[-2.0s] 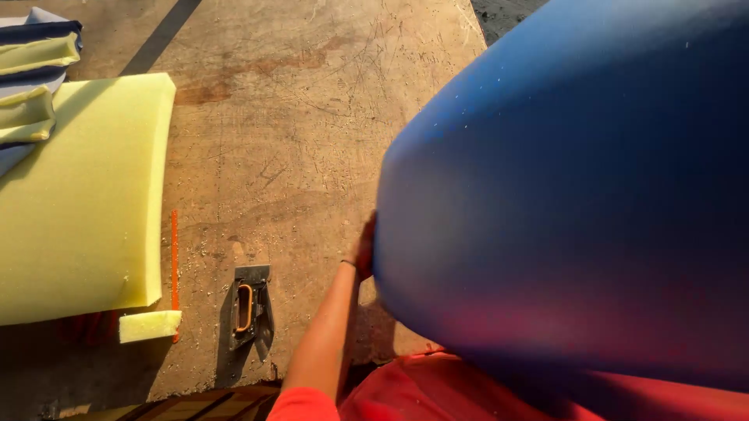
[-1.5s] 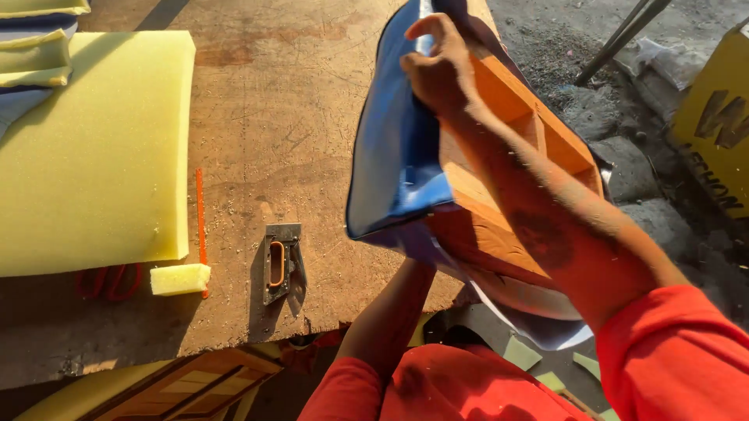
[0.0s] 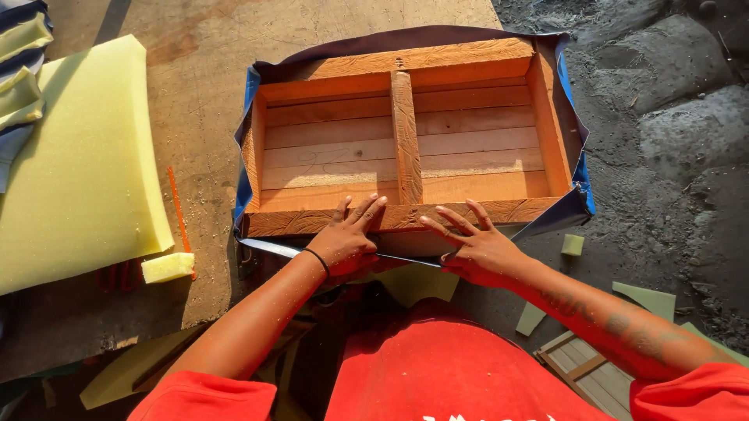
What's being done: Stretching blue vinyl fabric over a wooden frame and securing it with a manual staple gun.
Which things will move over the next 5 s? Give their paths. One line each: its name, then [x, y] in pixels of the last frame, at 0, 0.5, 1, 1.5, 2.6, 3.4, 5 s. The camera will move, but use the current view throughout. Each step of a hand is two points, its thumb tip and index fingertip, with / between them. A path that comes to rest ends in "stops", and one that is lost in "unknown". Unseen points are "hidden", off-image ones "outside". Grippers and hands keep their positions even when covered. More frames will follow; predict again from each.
wooden frame covered in blue vinyl: [410, 140] [411, 133] [409, 130] [411, 132] [412, 135] [416, 121] [412, 127]
left hand: [376, 262]/[368, 253] [373, 251]/[366, 252] [371, 221]/[361, 225] [372, 232]/[367, 230] [374, 213]/[368, 219] [378, 188]/[372, 193] [280, 266]/[280, 273]
right hand: [444, 268]/[446, 265] [429, 253]/[433, 259] [423, 233]/[430, 234] [429, 239]/[435, 239] [418, 223]/[427, 220] [417, 197]/[440, 202] [402, 210]/[417, 218]

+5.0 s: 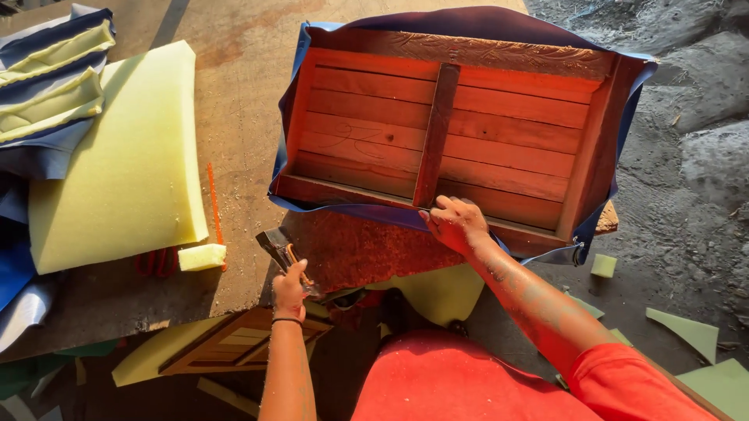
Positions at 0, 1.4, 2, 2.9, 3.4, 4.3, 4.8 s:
wooden frame covered in blue vinyl: [442, 134] [434, 131] [440, 132] [440, 132] [445, 133] [477, 149] [469, 146]
metal staple gun with orange handle: [284, 256] [405, 244] [436, 238] [246, 243] stops
left hand: [305, 263]/[304, 271] [406, 262]/[397, 254] [427, 254]/[416, 253] [272, 253]/[259, 255] [285, 135]/[302, 143] [427, 295]/[434, 276] [389, 194]/[394, 161]
right hand: [428, 215]/[442, 224] [432, 202]/[437, 206] [458, 182]/[457, 167] [443, 197]/[442, 196] [443, 238]/[456, 235] [408, 233]/[432, 204] [467, 264]/[459, 246]

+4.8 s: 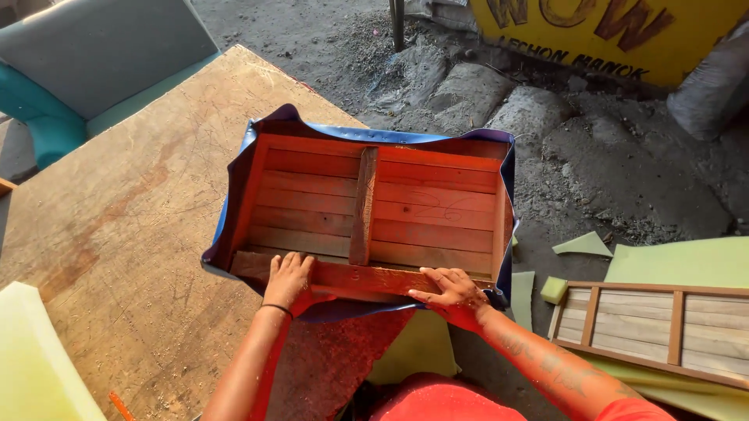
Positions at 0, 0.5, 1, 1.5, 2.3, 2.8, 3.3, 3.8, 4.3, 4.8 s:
wooden frame covered in blue vinyl: [365, 213] [353, 228] [347, 223] [356, 225] [353, 220] [359, 229] [357, 227] [363, 213] stops
left hand: [329, 291]/[316, 261] [359, 271]/[335, 280] [373, 236]/[343, 220] [387, 245]/[355, 232] [380, 323]/[369, 319] [386, 324]/[383, 322] [373, 301]/[367, 305] [373, 304]/[366, 313] [375, 299]/[369, 299] outside
right hand: [429, 303]/[414, 292] [436, 304]/[422, 295] [430, 307]/[434, 301] [418, 292]/[426, 293] [422, 286]/[424, 281] [432, 288]/[424, 286] [418, 267]/[418, 260] [417, 272]/[430, 264] [412, 285]/[418, 268] [410, 287]/[417, 267]

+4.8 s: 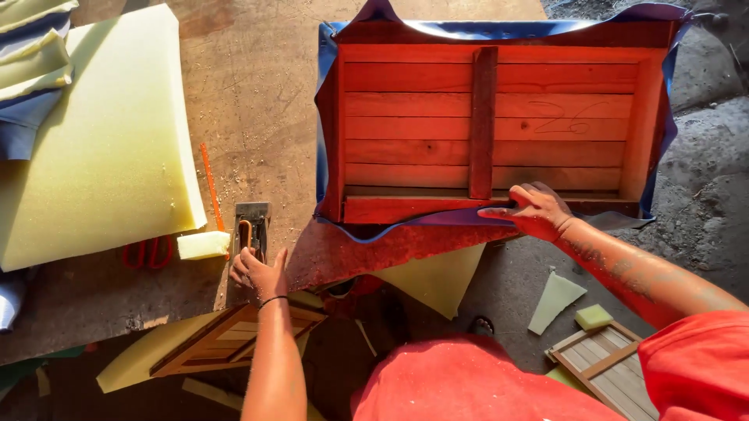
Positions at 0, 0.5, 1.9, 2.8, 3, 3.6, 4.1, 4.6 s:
metal staple gun with orange handle: [249, 236] [340, 289] [480, 233] [515, 230] [509, 235] [266, 257] [270, 233] [270, 233]
left hand: [285, 249]/[249, 247] [347, 278]/[361, 293] [493, 251]/[481, 250] [527, 249]/[512, 248] [521, 256]/[507, 254] [285, 267]/[280, 266] [330, 167]/[327, 145] [363, 213]/[359, 211]
right hand: [490, 218]/[509, 205] [496, 212]/[516, 208] [502, 192]/[493, 183] [566, 170]/[571, 156] [562, 172]/[564, 158] [545, 197]/[542, 197] [569, 221]/[575, 220] [511, 91]/[535, 54]

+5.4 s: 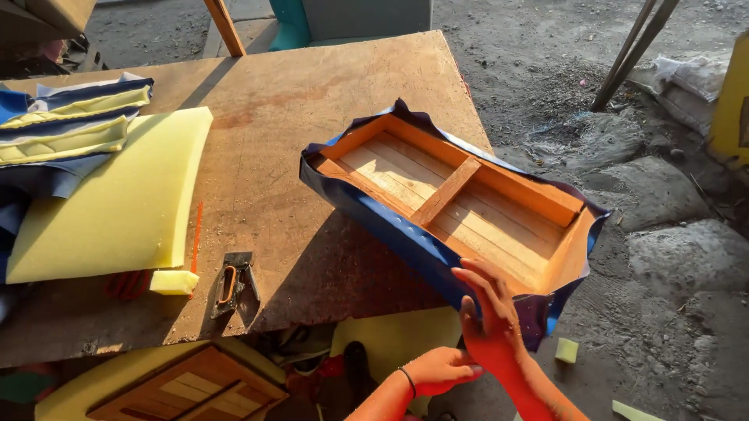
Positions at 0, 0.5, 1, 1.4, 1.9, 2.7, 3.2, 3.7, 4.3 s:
wooden frame covered in blue vinyl: [451, 210] [452, 208] [431, 198] [441, 177] [438, 177] [439, 199] [441, 202] [435, 204] [448, 202]
metal staple gun with orange handle: [232, 283] [232, 283] [232, 283] [232, 283] [232, 283] [232, 283] [232, 283] [238, 276] [279, 283]
left hand: [473, 366]/[474, 353] [330, 258]/[316, 218] [318, 230]/[321, 226] [341, 158]/[342, 161] [335, 173]/[337, 174] [327, 228]/[326, 217] [327, 224]/[327, 229] [264, 296]/[238, 289] [292, 277]/[288, 291]
right hand: [471, 307]/[454, 272] [435, 266]/[448, 234] [342, 228]/[342, 226] [355, 167]/[357, 171] [338, 192]/[360, 191] [338, 238]/[355, 243] [343, 237]/[350, 241] [338, 231]/[328, 225] [343, 232]/[339, 228]

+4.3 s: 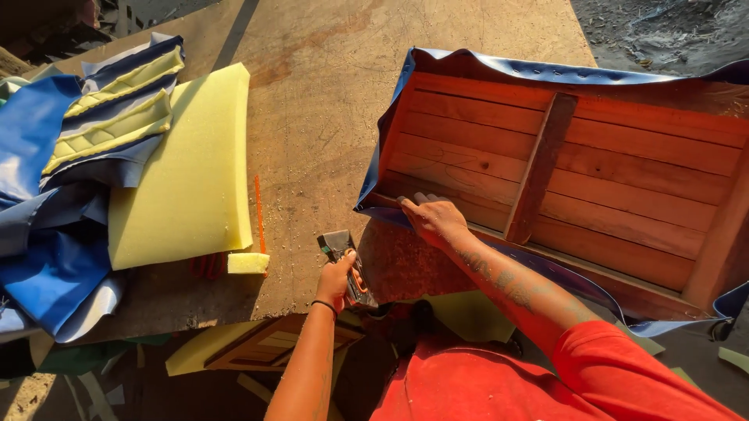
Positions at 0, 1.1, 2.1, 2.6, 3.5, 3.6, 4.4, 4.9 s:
metal staple gun with orange handle: [346, 267] [382, 229] [410, 247] [434, 253] [310, 258] stops
left hand: [359, 259]/[356, 272] [393, 248]/[384, 249] [417, 268]/[410, 258] [442, 274]/[433, 270] [359, 227]/[346, 207] [369, 208]/[362, 191] [371, 188]/[373, 190] [371, 197]/[360, 179]
right hand: [410, 214]/[405, 208] [428, 207]/[414, 188] [446, 180]/[444, 164] [461, 177]/[456, 165] [438, 178]/[440, 167] [406, 193]/[402, 171] [368, 187]/[379, 190] [370, 196]/[379, 198]

